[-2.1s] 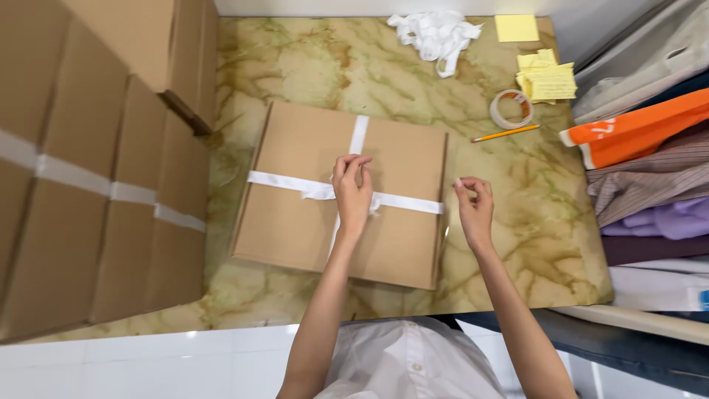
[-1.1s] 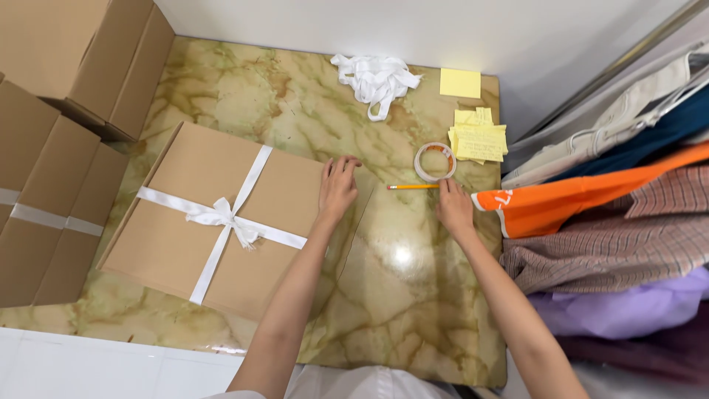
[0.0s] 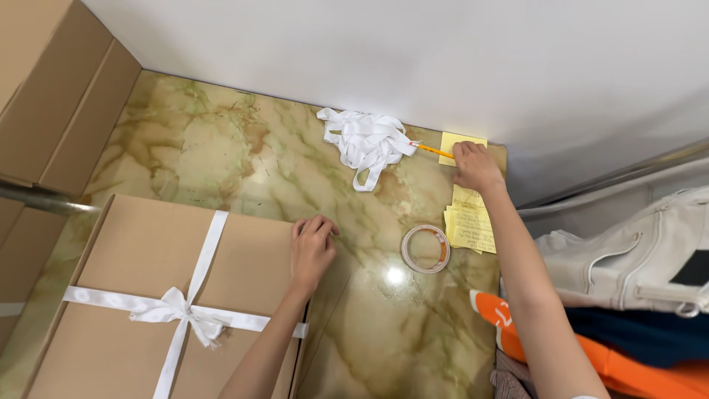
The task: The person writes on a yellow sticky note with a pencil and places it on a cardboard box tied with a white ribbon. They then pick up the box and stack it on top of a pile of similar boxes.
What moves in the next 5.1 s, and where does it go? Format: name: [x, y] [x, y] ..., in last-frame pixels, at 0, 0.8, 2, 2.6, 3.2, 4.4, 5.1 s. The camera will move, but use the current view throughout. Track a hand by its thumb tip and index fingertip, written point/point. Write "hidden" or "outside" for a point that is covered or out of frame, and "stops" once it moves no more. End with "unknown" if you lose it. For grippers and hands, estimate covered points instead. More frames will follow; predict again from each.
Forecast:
yellow pencil with pink eraser: [445, 154] [460, 144] [281, 263] [277, 282] [274, 272] stops
yellow sticky note pad: [462, 149] [442, 145] [257, 269] [252, 277] [258, 280] stops
left hand: [326, 237]/[335, 239] [334, 231]/[338, 234] [237, 259]/[242, 241] [235, 262]/[236, 249] [236, 265]/[228, 241] [239, 265]/[232, 244] [238, 265]/[233, 245]
right hand: [457, 175]/[459, 155] [449, 161]/[460, 168] [265, 230]/[269, 243] [260, 234]/[261, 256] [257, 245]/[256, 259] stops

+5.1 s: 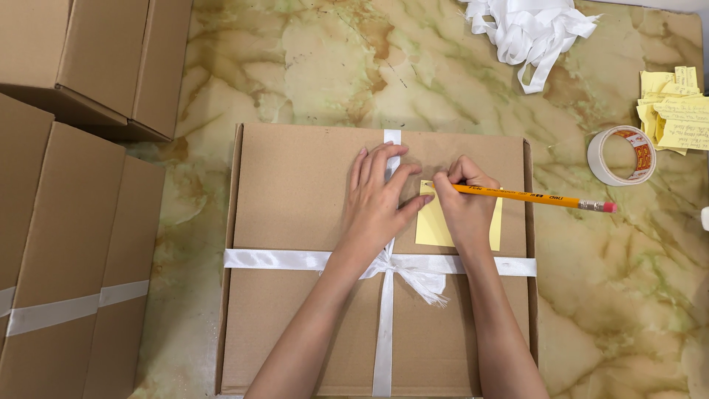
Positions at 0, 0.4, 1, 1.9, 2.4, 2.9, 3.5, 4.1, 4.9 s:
yellow pencil with pink eraser: [521, 196] [525, 196] [522, 194] [542, 203] [545, 198] [532, 196] stops
right hand: [445, 178]/[454, 193] [449, 178]/[457, 192] [448, 179]/[458, 194] [459, 172]/[468, 187] [455, 162]/[470, 183] [448, 172]/[460, 192] stops

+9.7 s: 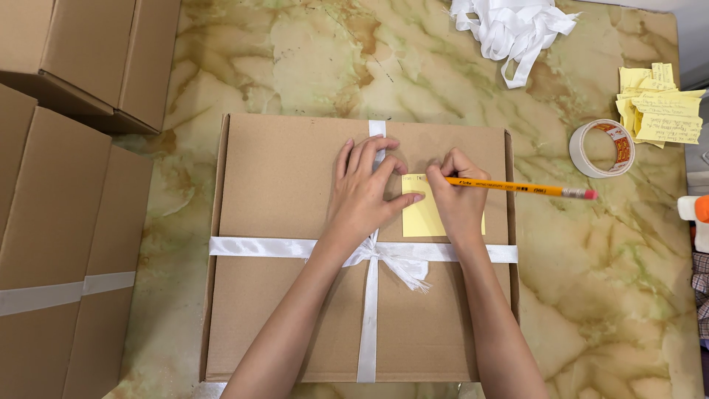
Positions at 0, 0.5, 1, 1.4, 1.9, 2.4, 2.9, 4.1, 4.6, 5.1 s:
yellow pencil with pink eraser: [508, 186] [512, 184] [513, 187] [517, 187] [517, 189] [525, 186] [535, 184] [529, 192] [534, 191] [551, 189]
right hand: [435, 167]/[445, 184] [438, 170]/[448, 184] [440, 166]/[448, 184] [443, 169]/[452, 183] [445, 170]/[453, 184] [451, 171]/[457, 183] [455, 168]/[465, 184] [456, 163]/[466, 185] [460, 171]/[470, 188] [474, 172]/[485, 183]

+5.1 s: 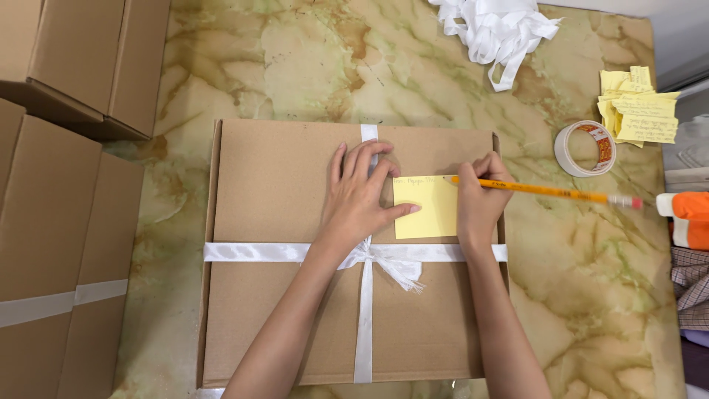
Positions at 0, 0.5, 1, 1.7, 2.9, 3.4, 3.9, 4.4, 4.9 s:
left hand: [413, 211]/[393, 180] [435, 205]/[419, 180] [452, 200]/[428, 178] stops

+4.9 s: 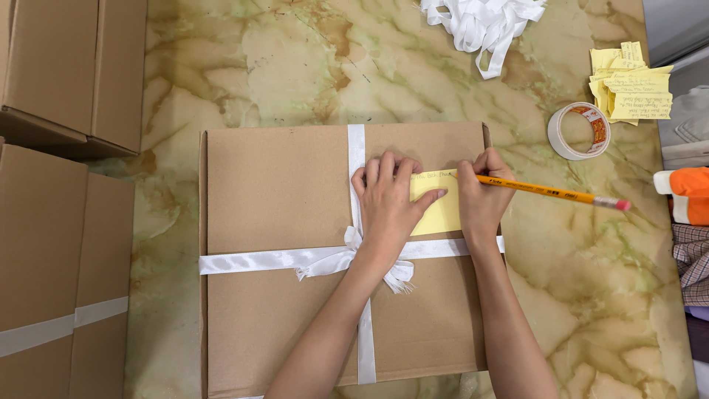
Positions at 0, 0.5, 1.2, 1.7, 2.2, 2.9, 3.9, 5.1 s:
yellow pencil with pink eraser: [537, 190] [540, 190] [557, 198] [499, 179] [473, 194] [473, 191] [491, 189] [483, 195]
left hand: [443, 193]/[417, 176] [444, 193]/[418, 176] [443, 192]/[417, 175] [398, 214]/[377, 179] stops
right hand: [465, 169]/[473, 182] [468, 170]/[477, 183] [483, 164]/[490, 180] [411, 164]/[430, 179] [395, 169]/[409, 194] [400, 171]/[412, 192] [412, 163]/[424, 186] [401, 169]/[417, 193]

